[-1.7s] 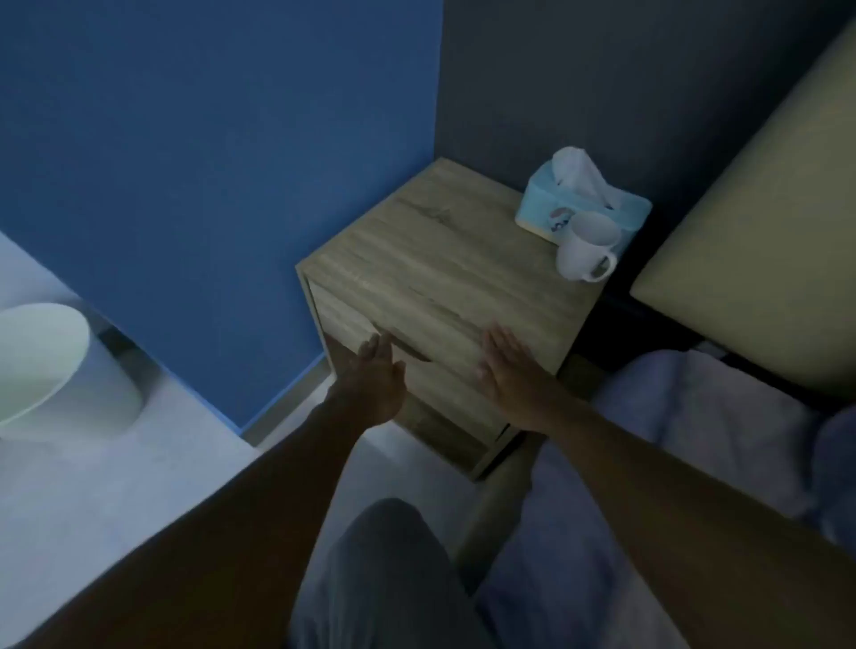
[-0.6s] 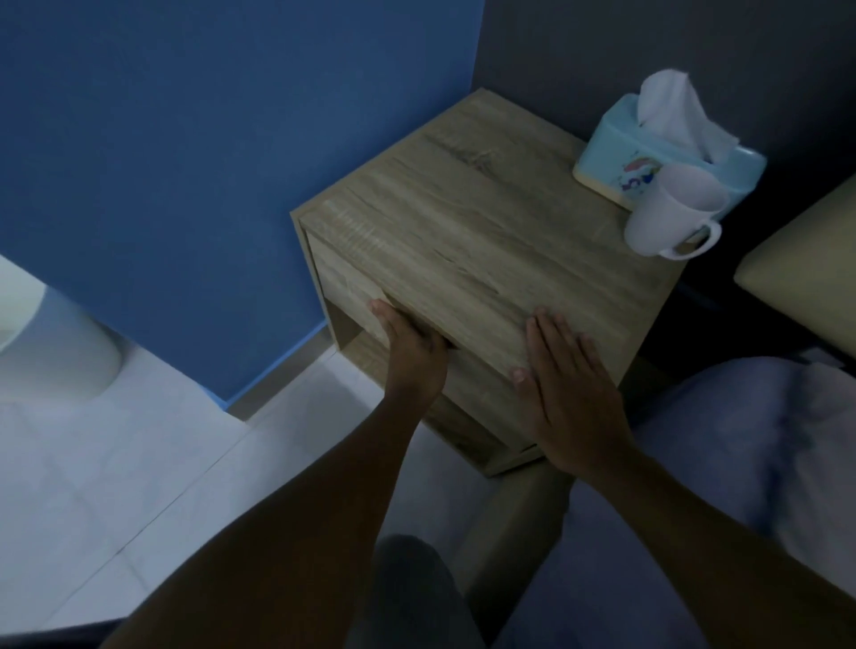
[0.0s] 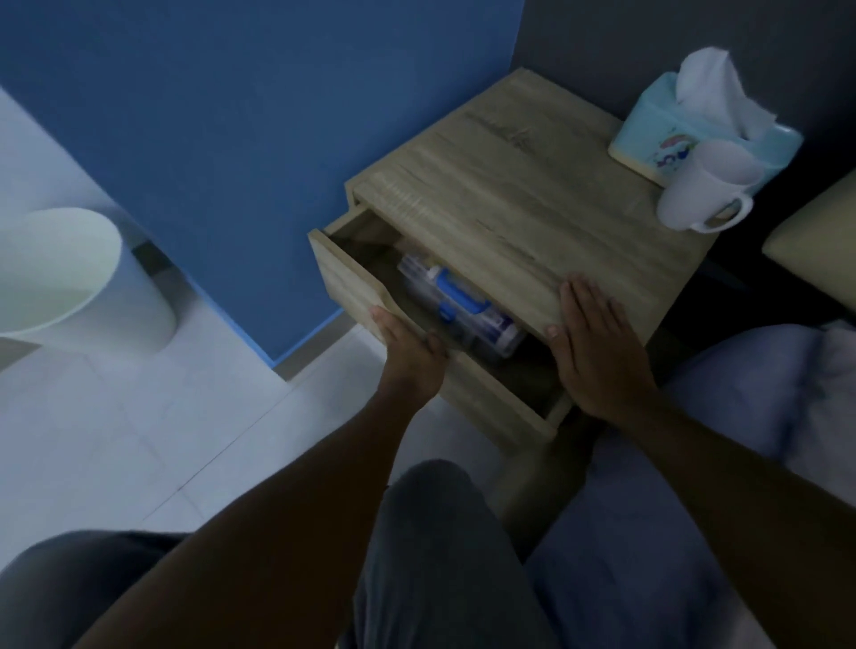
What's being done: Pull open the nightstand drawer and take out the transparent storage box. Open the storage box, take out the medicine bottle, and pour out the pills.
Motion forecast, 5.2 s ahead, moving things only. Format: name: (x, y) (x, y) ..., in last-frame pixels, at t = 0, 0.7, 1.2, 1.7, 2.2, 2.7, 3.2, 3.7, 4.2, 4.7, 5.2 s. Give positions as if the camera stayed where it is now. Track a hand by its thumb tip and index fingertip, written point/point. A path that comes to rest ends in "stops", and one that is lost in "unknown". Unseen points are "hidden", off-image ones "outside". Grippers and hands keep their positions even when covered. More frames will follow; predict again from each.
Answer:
wooden nightstand drawer: (428, 341) (393, 368) (420, 360) stops
transparent storage box with blue handle: (461, 305) (461, 305) (461, 305) (461, 305) (438, 327) (413, 301) (423, 176) (451, 162) (447, 154) (439, 144) (438, 139)
left hand: (443, 335)/(380, 299) (401, 374)/(334, 339) (395, 378)/(321, 332) (401, 306)/(383, 256) (403, 287)/(389, 282) (377, 240)/(345, 234) (364, 88)/(330, 89) (390, 99)/(390, 101) (381, 82)/(359, 103) (419, 157)/(418, 169) (411, 178)/(409, 188)
right hand: (556, 326)/(569, 288) (534, 319)/(573, 282) (532, 318)/(572, 280) (461, 360)/(494, 315) (469, 352)/(492, 347) (454, 328)/(473, 322) (482, 175)/(513, 192) (513, 163)/(538, 173) (510, 154)/(525, 159) (477, 158)/(501, 122) (476, 158)/(500, 123)

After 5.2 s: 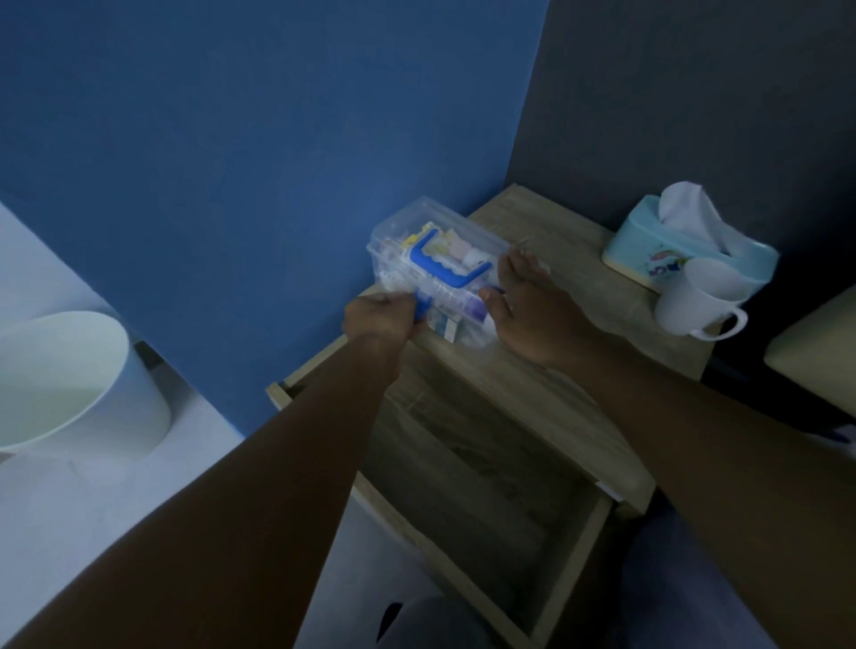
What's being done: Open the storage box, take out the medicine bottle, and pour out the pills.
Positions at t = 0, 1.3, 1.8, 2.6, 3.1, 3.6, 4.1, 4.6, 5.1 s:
small clear pill jar: hidden (456, 247) (456, 247) (457, 246) (456, 246) (475, 253) (502, 305) (535, 339) (538, 357)
small round pink lid: (455, 252) (455, 252) (455, 252) (455, 241) (454, 242) (477, 246) (516, 303) (554, 336) (555, 355)
left hand: (425, 302)/(423, 311) (423, 317)/(417, 247) (420, 332)/(416, 249) (415, 311)/(411, 245) (421, 309)/(413, 245) (423, 270)/(424, 240) (497, 302)/(518, 308) (530, 336)/(549, 343) (532, 352)/(556, 362)
right hand: (488, 287)/(506, 252) (561, 186)/(558, 181) (583, 218)/(604, 176) (452, 244)/(455, 234) (451, 246)/(453, 234) (474, 261)/(477, 234) (519, 309)/(511, 280) (543, 339)/(541, 306) (542, 359)/(540, 352)

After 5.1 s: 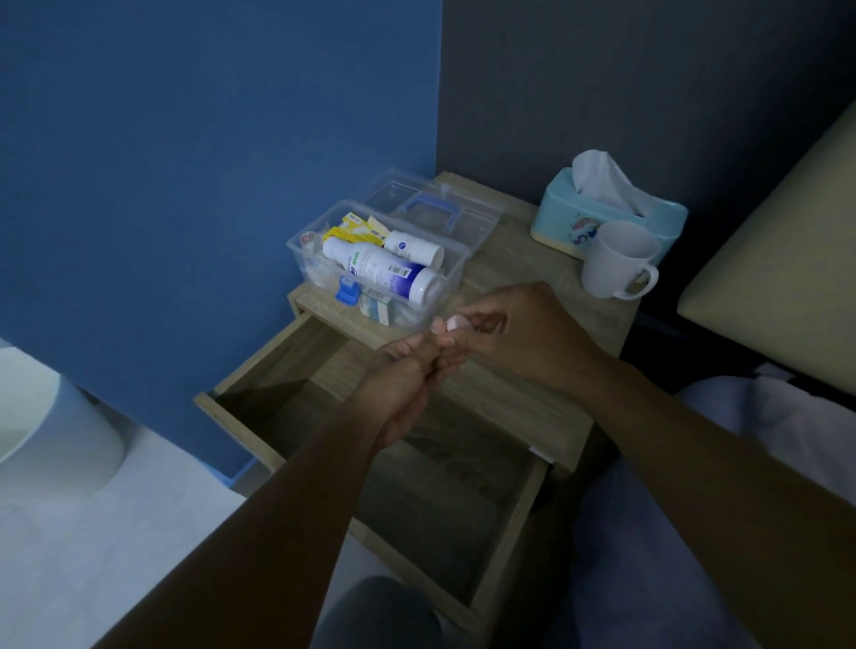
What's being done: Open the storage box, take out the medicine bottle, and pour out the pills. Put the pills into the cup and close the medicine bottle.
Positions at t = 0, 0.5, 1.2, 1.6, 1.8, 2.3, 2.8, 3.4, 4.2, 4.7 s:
small clear pill jar: (448, 329) (462, 340) (503, 358) stops
small round pink lid: (457, 324) (509, 308) (544, 374) (550, 380) stops
white mug: (618, 260) (618, 260) (618, 260) (618, 260) (618, 260) (618, 260) (615, 258) (576, 273) (557, 307) (553, 311)
left hand: (445, 326)/(471, 334) (450, 335)/(464, 325) (512, 353)/(505, 345) (511, 359)/(496, 346) (496, 345)/(489, 334) (478, 365)/(475, 326) stops
right hand: (446, 329)/(450, 325) (505, 322)/(499, 286) (536, 381)/(549, 367) (540, 389)/(548, 364) (542, 382)/(554, 356) (621, 305)/(648, 302) (643, 264)/(640, 278) (602, 294)/(601, 301) (585, 331)/(583, 331) (603, 326)/(616, 317)

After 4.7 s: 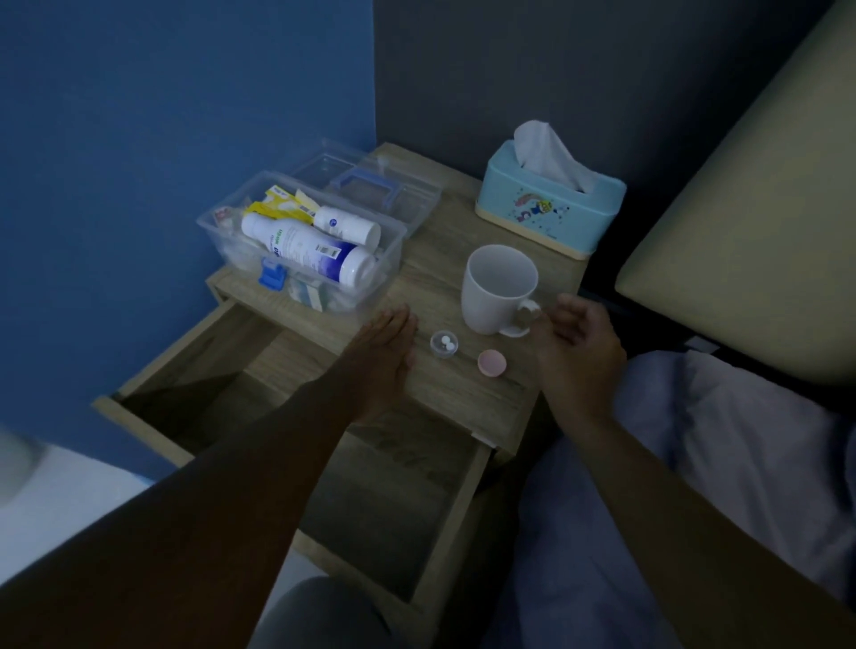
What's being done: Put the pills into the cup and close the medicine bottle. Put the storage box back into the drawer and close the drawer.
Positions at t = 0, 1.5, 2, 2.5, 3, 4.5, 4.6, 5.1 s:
transparent storage box with blue handle: (305, 244) (304, 242) (295, 239) (287, 237) (295, 236) (298, 234) (294, 236) (301, 237)
left hand: (415, 352)/(413, 310) (254, 304)/(234, 228) (253, 308)/(230, 229) (272, 313)/(261, 270) (264, 281)/(254, 273) (287, 286)/(260, 255) (271, 287)/(246, 252) (219, 190)/(193, 168)
right hand: (541, 307)/(554, 297) (410, 146)/(409, 152) (379, 244)/(364, 190) (371, 260)/(351, 230) (330, 254)/(339, 223) (331, 255)/(334, 223) (331, 255)/(333, 223) (351, 228)/(396, 208)

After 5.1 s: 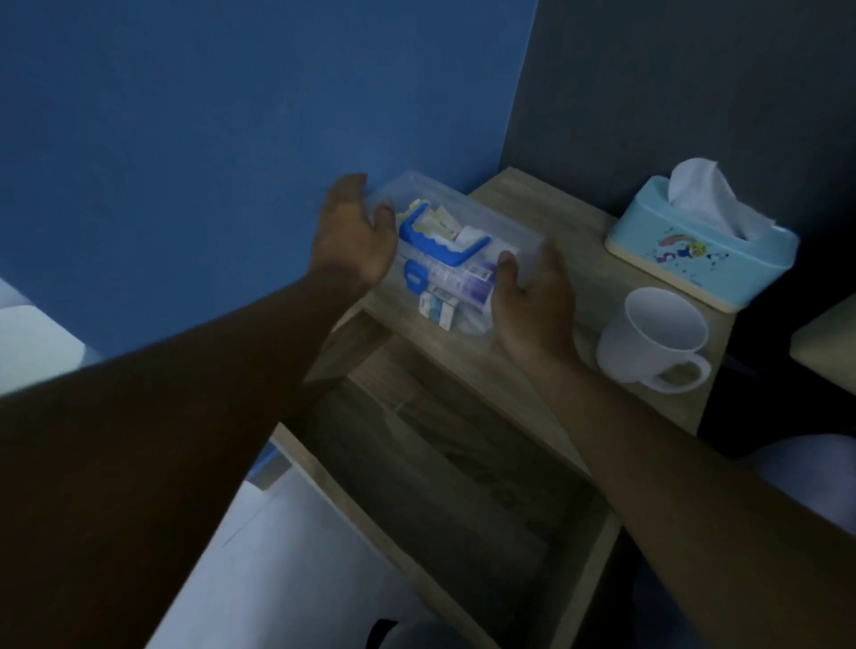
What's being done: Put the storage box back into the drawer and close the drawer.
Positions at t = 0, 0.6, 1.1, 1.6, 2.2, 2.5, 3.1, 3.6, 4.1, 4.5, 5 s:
wooden nightstand drawer: (435, 479) (435, 479) (435, 479) (435, 479) (435, 479) (435, 479) (435, 479) (435, 479) (420, 494) (430, 464) (455, 425)
transparent storage box with blue handle: (451, 254) (454, 261) (434, 338) (390, 495) (411, 467) (424, 467) (437, 504) (437, 504) (437, 504) (437, 504) hidden
left hand: (384, 200)/(359, 176) (377, 203)/(356, 212) (336, 247)/(328, 245) (355, 353)/(326, 353) (375, 396)/(366, 402) (384, 398)/(373, 405) (373, 408)/(365, 410) (362, 547)/(380, 495) (389, 507)/(327, 464) (429, 467)/(371, 421) (471, 420)/(411, 381)
right hand: (509, 251)/(551, 235) (515, 254)/(548, 242) (512, 336)/(530, 314) (455, 465)/(486, 433) (453, 481)/(504, 450) (461, 485)/(512, 459) (496, 493)/(524, 456) (585, 529)/(599, 458) (595, 526)/(604, 459) (593, 516)/(601, 460) (601, 517)/(610, 462)

